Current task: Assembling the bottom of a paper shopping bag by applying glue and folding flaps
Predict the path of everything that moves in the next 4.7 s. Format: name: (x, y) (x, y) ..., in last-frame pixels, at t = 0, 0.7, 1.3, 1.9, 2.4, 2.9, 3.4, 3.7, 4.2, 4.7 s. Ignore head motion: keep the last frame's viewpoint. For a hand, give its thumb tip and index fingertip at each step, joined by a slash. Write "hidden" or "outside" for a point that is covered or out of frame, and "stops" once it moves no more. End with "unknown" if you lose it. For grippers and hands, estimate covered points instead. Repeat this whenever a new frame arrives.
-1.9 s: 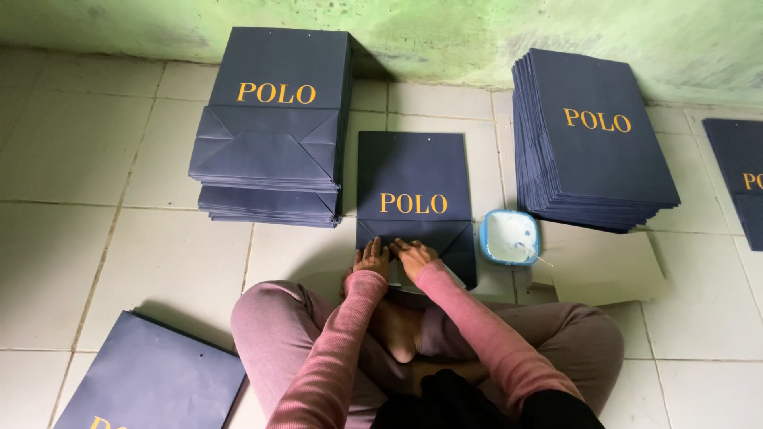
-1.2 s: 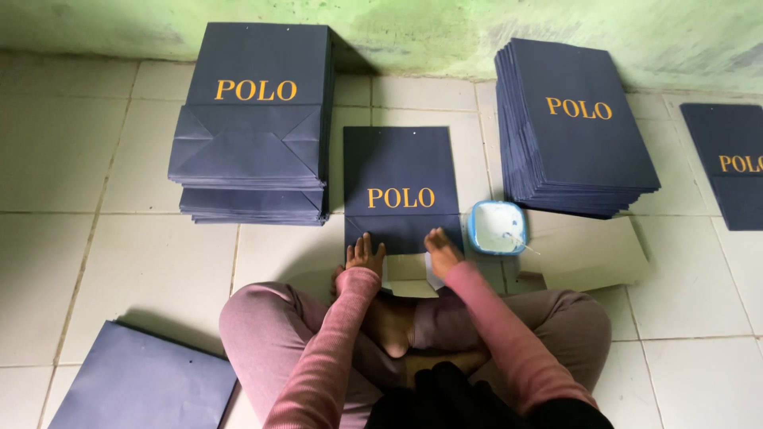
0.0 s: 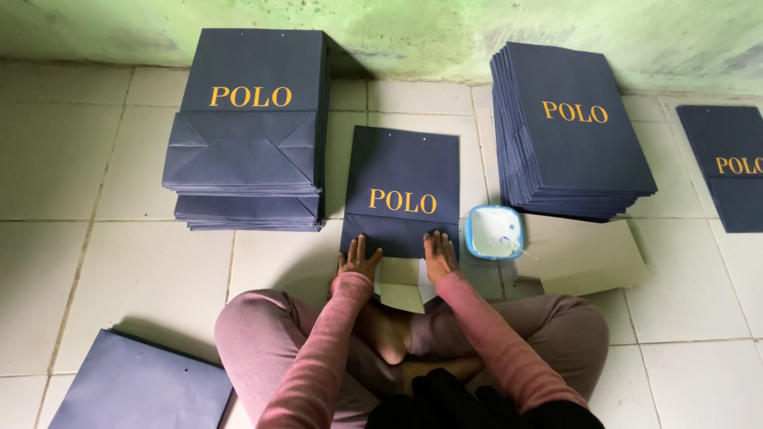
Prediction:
navy POLO paper bag: (403, 209) (389, 201) stops
thin glue applicator stick: (521, 250) (521, 250) (514, 244) (507, 247) (503, 263) (465, 274) (452, 284) (474, 265) (454, 282) (446, 290)
left hand: (368, 269)/(383, 252) (370, 271)/(378, 249) (371, 266)/(377, 241) stops
right hand: (432, 257)/(427, 235) (439, 262)/(415, 232) (516, 258)/(522, 252) (521, 255)/(517, 251) (516, 268)/(513, 263) (481, 278)/(479, 272) (468, 285)/(462, 284) (478, 270)/(473, 269) (467, 282)/(462, 283) (460, 291)/(457, 293)

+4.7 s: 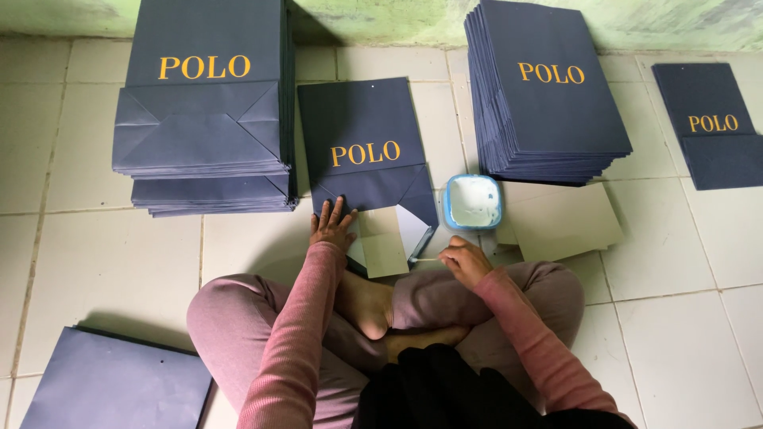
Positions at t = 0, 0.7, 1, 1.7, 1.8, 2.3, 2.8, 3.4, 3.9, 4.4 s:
thin glue applicator stick: (428, 260) (433, 257) (451, 227) (427, 256) (420, 267) (422, 265) (442, 235) (467, 208) (475, 205) (478, 224)
left hand: (354, 236)/(355, 212) (354, 235)/(356, 212) (354, 235)/(355, 211) (354, 235)/(355, 211) (354, 235)/(355, 211) (353, 235)/(356, 211) (354, 235)/(356, 211) (355, 230)/(356, 206) (346, 225)/(337, 213) (376, 265)/(369, 265)
right hand: (442, 260)/(440, 262) (446, 255)/(442, 258) (462, 230)/(459, 231) (441, 259)/(438, 261) (434, 266)/(433, 271) (434, 265)/(435, 270) (449, 240)/(447, 242) (477, 215)/(473, 213) (485, 205)/(483, 206) (489, 227)/(486, 222)

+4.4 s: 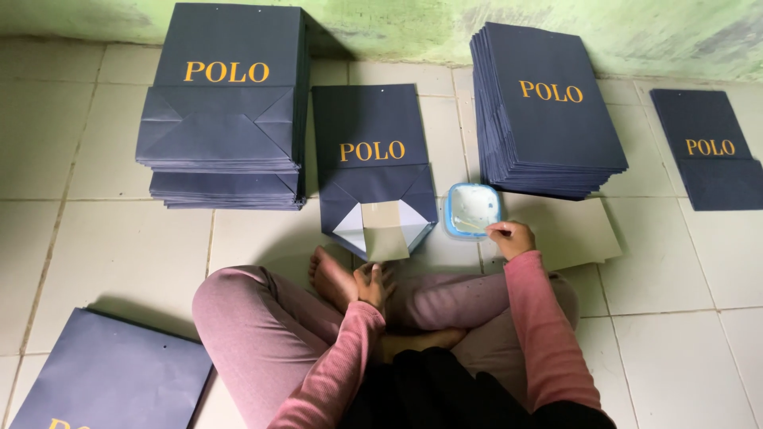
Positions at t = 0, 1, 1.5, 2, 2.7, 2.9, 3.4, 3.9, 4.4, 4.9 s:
thin glue applicator stick: (477, 226) (396, 252) (427, 249) (395, 252) (391, 246) (419, 244) (481, 209) (483, 218) (479, 224) (387, 245)
right hand: (488, 232)/(486, 227) (415, 248)/(410, 245) (445, 245)/(438, 244) (414, 246)/(408, 247) (406, 240)/(402, 242) (435, 242)/(429, 243) (493, 212)/(490, 211) (499, 224)/(497, 221) (495, 231)/(492, 225) (407, 245)/(401, 240)

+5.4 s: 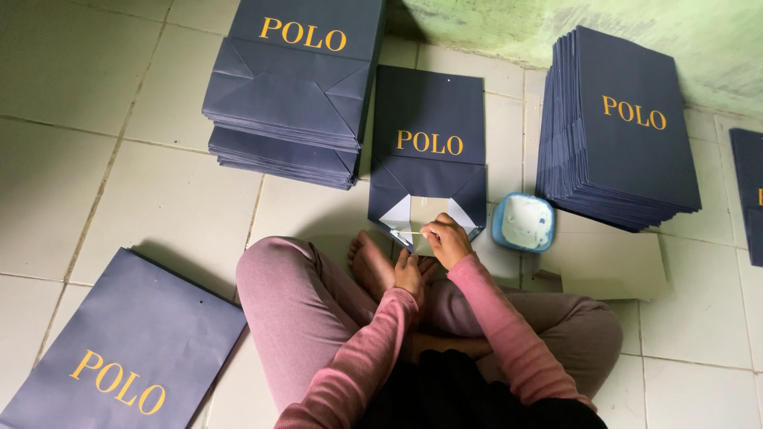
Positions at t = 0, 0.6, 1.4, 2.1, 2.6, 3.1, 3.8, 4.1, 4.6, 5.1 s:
thin glue applicator stick: (409, 232) (394, 223) (420, 244) (428, 244) (404, 232) (389, 222) (397, 231) (411, 242) (544, 229) (545, 241)
left hand: (415, 251)/(406, 246) (414, 256)/(408, 245) (415, 253)/(407, 245) (418, 254)/(408, 243) (418, 252)/(405, 245) (415, 258)/(408, 246) (419, 258)/(412, 244) (419, 254)/(410, 242) (422, 252)/(410, 236) (415, 224)/(415, 201)
right hand: (426, 233)/(421, 231) (407, 224)/(403, 223) (436, 245)/(432, 245) (444, 245)/(440, 245) (419, 232)/(416, 233) (402, 226)/(400, 226) (411, 237)/(410, 238) (426, 246)/(424, 247) (557, 240)/(555, 234) (453, 231)/(450, 216)

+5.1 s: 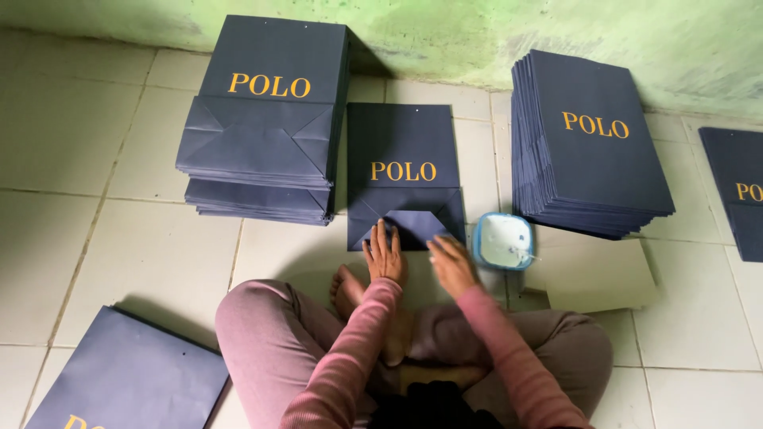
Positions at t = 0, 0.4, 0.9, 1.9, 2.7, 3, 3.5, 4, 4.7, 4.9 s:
left hand: (396, 252)/(395, 229) (404, 240)/(390, 213) (400, 255)/(390, 231) (397, 257)/(382, 231) (394, 255)/(387, 224) (392, 250)/(390, 220) (386, 259)/(382, 231) (392, 254)/(385, 227) (399, 234)/(393, 227) (390, 235)/(385, 226)
right hand: (433, 255)/(428, 241) (407, 234)/(409, 211) (401, 256)/(405, 227) stops

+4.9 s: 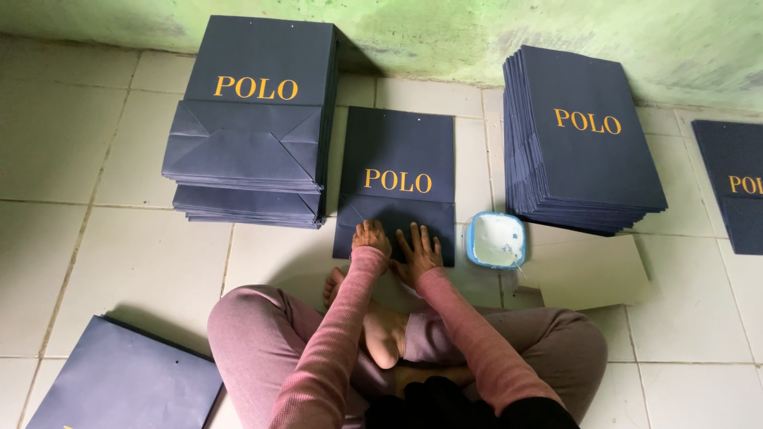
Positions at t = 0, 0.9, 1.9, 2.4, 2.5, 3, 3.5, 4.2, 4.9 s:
navy POLO paper bag: (397, 185) (398, 185) (396, 185) (398, 185) (397, 186) (387, 195) (386, 194) (383, 193) (380, 194)
left hand: (383, 239)/(378, 229) (369, 237)/(373, 224) (336, 259)/(337, 246) (392, 250)/(379, 223) (392, 254)/(379, 225) (406, 272)/(399, 241) (405, 272)/(405, 239) (402, 270)/(401, 238) (379, 270)/(365, 238)
right hand: (392, 263)/(397, 231) (389, 263)/(398, 233) (388, 263)/(397, 233) (393, 264)/(398, 232) (397, 266)/(400, 234) (408, 290)/(409, 256) (435, 303)/(433, 281) (403, 277)/(403, 248) (391, 270)/(396, 243)

